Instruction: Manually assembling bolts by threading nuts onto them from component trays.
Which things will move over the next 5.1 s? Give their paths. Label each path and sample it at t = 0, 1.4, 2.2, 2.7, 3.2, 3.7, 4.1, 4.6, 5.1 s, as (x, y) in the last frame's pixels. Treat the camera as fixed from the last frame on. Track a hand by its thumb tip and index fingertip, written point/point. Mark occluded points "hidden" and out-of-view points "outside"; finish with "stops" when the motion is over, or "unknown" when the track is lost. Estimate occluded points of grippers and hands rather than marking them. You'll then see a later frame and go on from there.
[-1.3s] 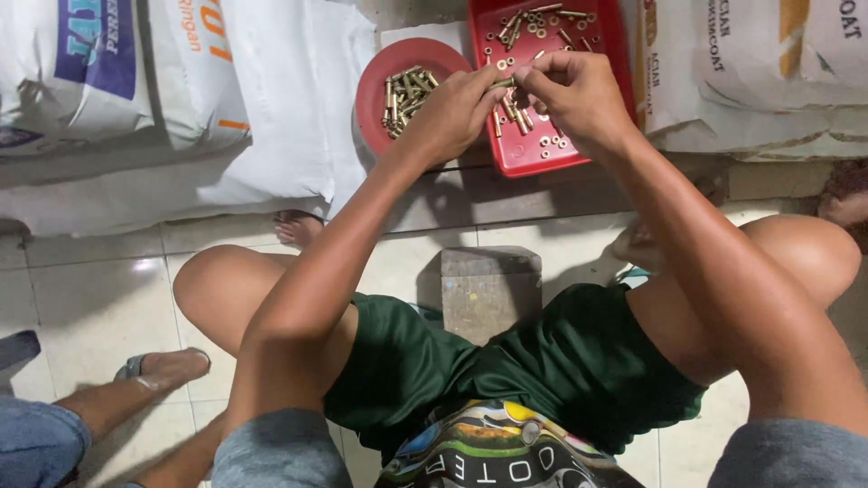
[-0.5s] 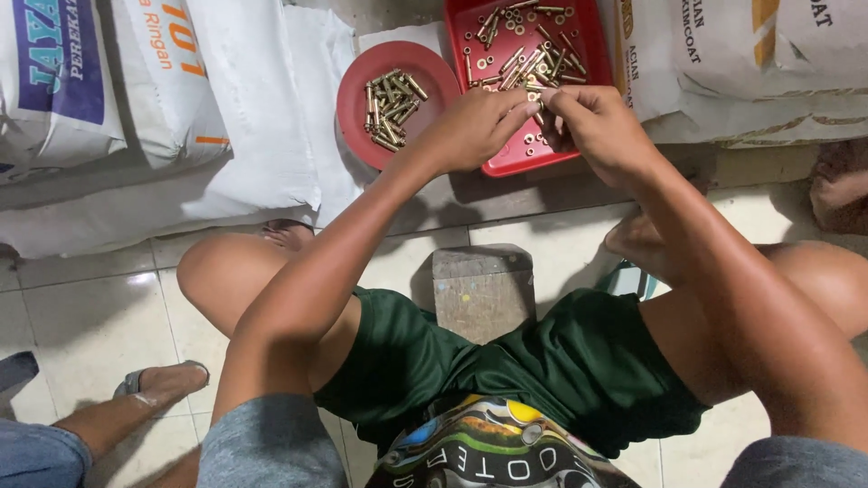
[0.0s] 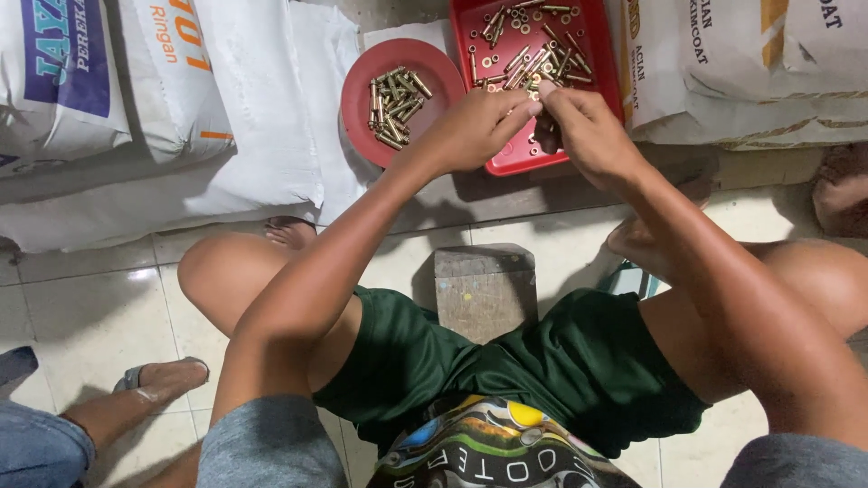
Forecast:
left hand: (535, 109)/(507, 129) (531, 84)/(493, 115) (531, 97)/(522, 87) (533, 99)/(524, 90) (536, 100)/(527, 89) (536, 98)/(529, 89) (538, 93)/(526, 95) (541, 91)/(523, 104) (543, 86)/(521, 108)
right hand: (542, 87)/(550, 125) (538, 94)/(534, 88) (547, 78)/(548, 91) (548, 90)/(548, 88) (552, 78)/(554, 101) (548, 86)/(549, 81) (549, 93)/(559, 74) stops

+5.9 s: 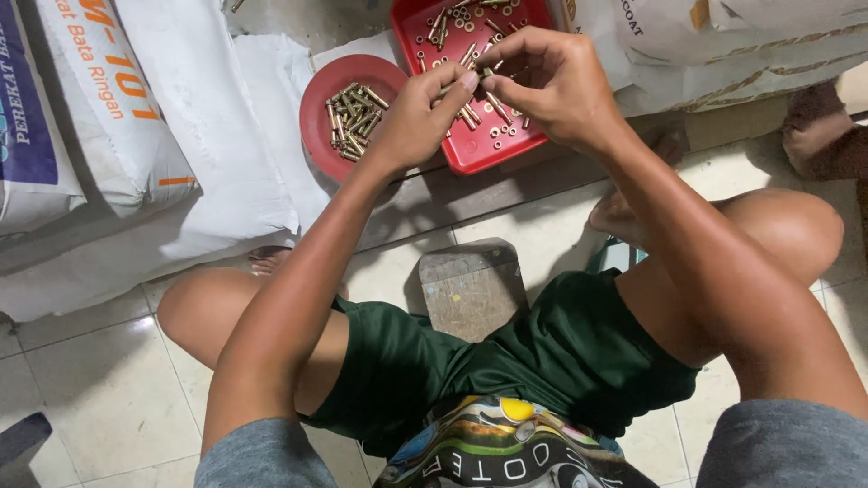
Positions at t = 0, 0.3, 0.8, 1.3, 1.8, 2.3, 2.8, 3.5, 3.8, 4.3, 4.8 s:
brass anchor bolt with nut: (476, 76) (455, 84) (467, 87) (472, 83) (466, 98) hidden hidden hidden hidden hidden hidden
brass anchor bolt with nut: hidden hidden hidden hidden hidden hidden hidden hidden hidden (483, 73) (503, 68)
left hand: (475, 78)/(475, 101) (474, 77)/(479, 94) (479, 81)/(478, 107) (456, 79)/(477, 94) (452, 76)/(465, 71) (398, 122)/(384, 115) (371, 156)/(357, 140) (376, 158)/(373, 135) (369, 115)/(382, 118) (481, 76)/(482, 77) (499, 76)/(490, 105)
right hand: (483, 81)/(480, 63) (508, 46)/(506, 36) (477, 94)/(471, 74) (510, 46)/(506, 21) (477, 101)/(474, 90) (521, 69)/(508, 60) (578, 111)/(569, 76) (382, 191)/(378, 168) (400, 150)/(393, 123) (492, 60)/(493, 70) (522, 69)/(511, 64)

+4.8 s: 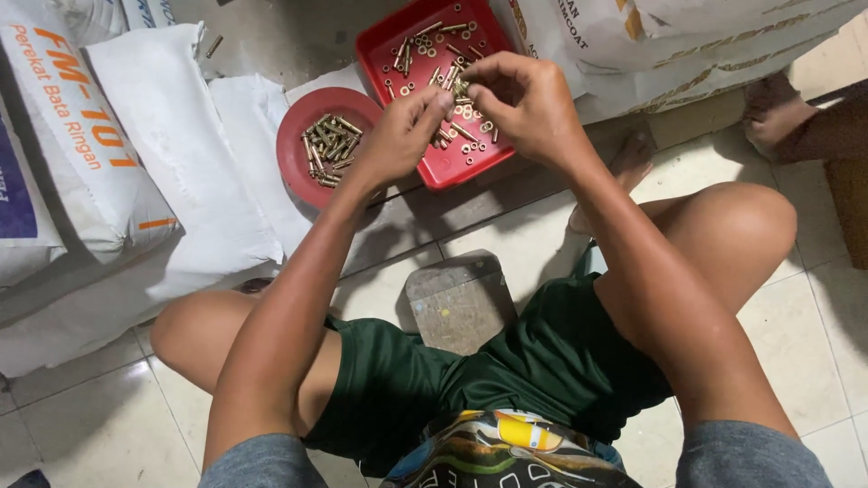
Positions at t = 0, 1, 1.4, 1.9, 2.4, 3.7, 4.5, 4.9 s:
right hand: (471, 89)/(461, 84) (461, 89)/(463, 103) (458, 105)/(451, 90) (452, 97)/(457, 111) (456, 102)/(452, 89) (455, 90)/(460, 96) (471, 99)/(459, 90) (466, 102)/(459, 94)

